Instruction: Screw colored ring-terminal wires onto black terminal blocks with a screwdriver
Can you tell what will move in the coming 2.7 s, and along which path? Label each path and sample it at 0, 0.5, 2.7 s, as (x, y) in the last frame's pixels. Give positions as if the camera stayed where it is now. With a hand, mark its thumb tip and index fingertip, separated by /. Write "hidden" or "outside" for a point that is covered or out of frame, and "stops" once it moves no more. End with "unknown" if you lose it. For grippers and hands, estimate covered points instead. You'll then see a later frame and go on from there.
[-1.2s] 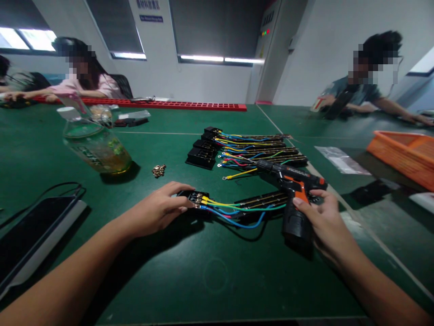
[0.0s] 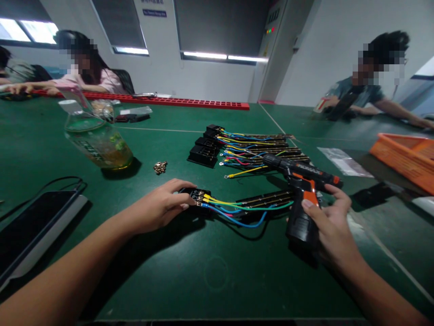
black and orange cordless screwdriver: (304, 186) (324, 178) (397, 142)
right hand: (300, 201)/(323, 185) (330, 195)/(315, 195) (416, 105)/(312, 130)

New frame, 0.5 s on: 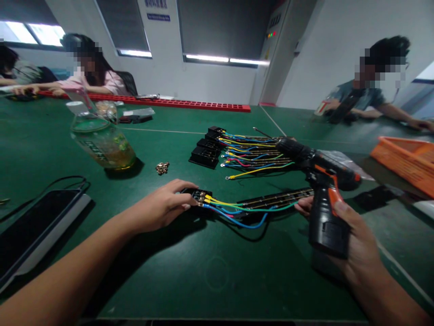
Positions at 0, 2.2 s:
black and orange cordless screwdriver: (323, 180) (393, 146)
right hand: (329, 197)/(315, 197) (410, 112)/(312, 133)

